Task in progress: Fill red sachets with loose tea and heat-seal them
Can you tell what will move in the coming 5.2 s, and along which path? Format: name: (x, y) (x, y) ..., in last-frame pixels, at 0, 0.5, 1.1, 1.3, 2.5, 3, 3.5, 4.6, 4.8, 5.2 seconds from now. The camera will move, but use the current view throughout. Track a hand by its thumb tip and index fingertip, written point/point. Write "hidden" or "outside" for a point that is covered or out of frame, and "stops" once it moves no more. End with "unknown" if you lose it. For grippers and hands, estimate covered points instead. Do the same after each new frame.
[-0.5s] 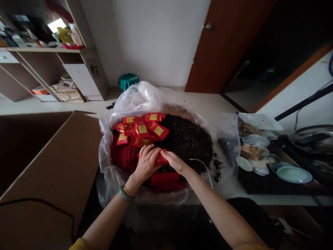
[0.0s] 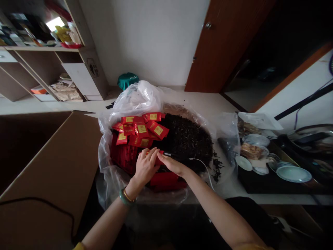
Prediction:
red sachet with gold label: (158, 156) (154, 157) (150, 152) (149, 151) (149, 153) (149, 151) (149, 151) (149, 152) (149, 151) (148, 155)
left hand: (156, 162)/(159, 150) (154, 159)/(155, 149) (154, 154)/(150, 145) (153, 152)/(148, 144) (153, 155)/(148, 145) (153, 154)/(147, 144) stops
right hand: (157, 153)/(147, 156) (163, 148)/(154, 160) (169, 158)/(163, 151) (161, 171)/(155, 151) (154, 150)/(147, 146) (160, 148)/(155, 147) (169, 166)/(163, 163) (153, 153)/(150, 152) (155, 146)/(153, 146) (154, 158)/(150, 150)

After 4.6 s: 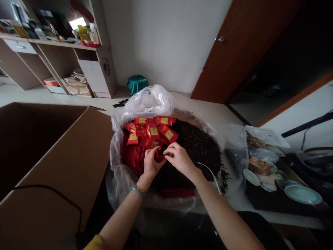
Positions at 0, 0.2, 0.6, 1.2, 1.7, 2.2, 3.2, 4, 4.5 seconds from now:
red sachet with gold label: (159, 155) (160, 154) (160, 157) (162, 155) (167, 153) (175, 157) (165, 170) (163, 164) (163, 164)
black handheld heat sealer: hidden hidden hidden hidden hidden hidden hidden (179, 154) (180, 147)
left hand: (163, 157)/(159, 147) (164, 157)/(158, 147) (165, 157)/(157, 148) (166, 158)/(162, 151) (168, 157)/(166, 149) (164, 154)/(168, 149) (169, 156)/(166, 160) (170, 159)/(169, 157) (171, 160)/(169, 157)
right hand: (166, 156)/(163, 154) (170, 150)/(167, 149) (166, 161)/(163, 153) (171, 155)/(170, 152) (172, 154)/(173, 156) (180, 154)/(183, 157) (167, 154)/(166, 156) (180, 159)/(179, 149) (177, 152)/(177, 144)

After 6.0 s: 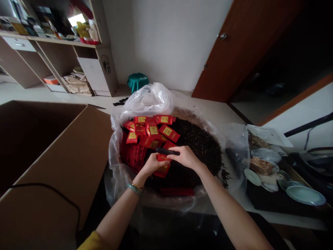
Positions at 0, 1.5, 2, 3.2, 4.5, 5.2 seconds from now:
black handheld heat sealer: (169, 152) (176, 149) (175, 164) (178, 166) stops
left hand: (171, 161)/(168, 159) (162, 150)/(159, 148) (154, 147)/(155, 151) (163, 152)/(162, 149) (171, 151)/(167, 156) (169, 153)/(170, 153)
right hand: (168, 157)/(166, 152) (173, 155)/(173, 148) (174, 167)/(174, 159) (169, 175)/(167, 175) (176, 151)/(174, 139) (178, 150)/(173, 144)

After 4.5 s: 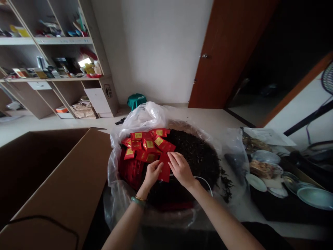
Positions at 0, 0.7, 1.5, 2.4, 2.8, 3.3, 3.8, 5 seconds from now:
red sachet with gold label: (164, 167) (165, 168) (167, 163) (165, 170) (164, 172) (155, 168) stops
left hand: (165, 163)/(163, 168) (165, 165)/(166, 165) (164, 167)/(164, 162) (164, 173)/(164, 161) (161, 175)/(164, 163) (157, 170)/(153, 162) (158, 171)/(154, 163) (160, 171)/(154, 161)
right hand: (170, 162)/(166, 151) (171, 161)/(166, 156) (168, 163)/(170, 165) (163, 166)/(161, 170) (164, 166)/(158, 172) (166, 168)/(167, 178) (167, 196)/(162, 172) (159, 163)/(155, 157)

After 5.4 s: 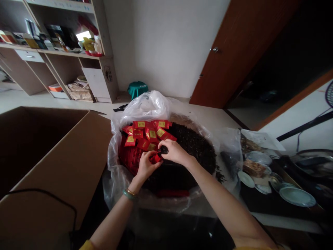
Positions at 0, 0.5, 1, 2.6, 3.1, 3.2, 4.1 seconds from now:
left hand: (161, 161)/(157, 153) (161, 162)/(154, 151) (160, 164)/(159, 157) (159, 158)/(158, 158) (157, 157)/(157, 158) (156, 157)/(157, 158) (158, 153)/(160, 154)
right hand: (163, 155)/(158, 150) (161, 159)/(160, 149) (159, 161)/(156, 146) (163, 155)/(161, 157) (158, 176)/(152, 170) (160, 174)/(156, 173) (169, 155)/(162, 153)

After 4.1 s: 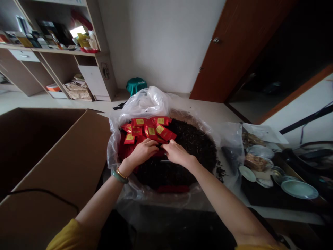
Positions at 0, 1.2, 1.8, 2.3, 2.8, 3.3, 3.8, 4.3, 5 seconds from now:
left hand: (157, 150)/(159, 151) (163, 155)/(161, 151) (165, 157)/(159, 152) (164, 155)/(160, 148) (164, 155)/(160, 148) (163, 156)/(160, 147) (164, 155)/(158, 142) (160, 151)/(159, 147) (164, 151)/(162, 149)
right hand: (168, 152)/(161, 150) (166, 148)/(163, 150) (164, 150)/(161, 148) (176, 134)/(174, 132) (166, 139)/(163, 140) (160, 148)/(161, 148) (155, 144)/(157, 147) (153, 143)/(155, 144) (156, 146)/(159, 151)

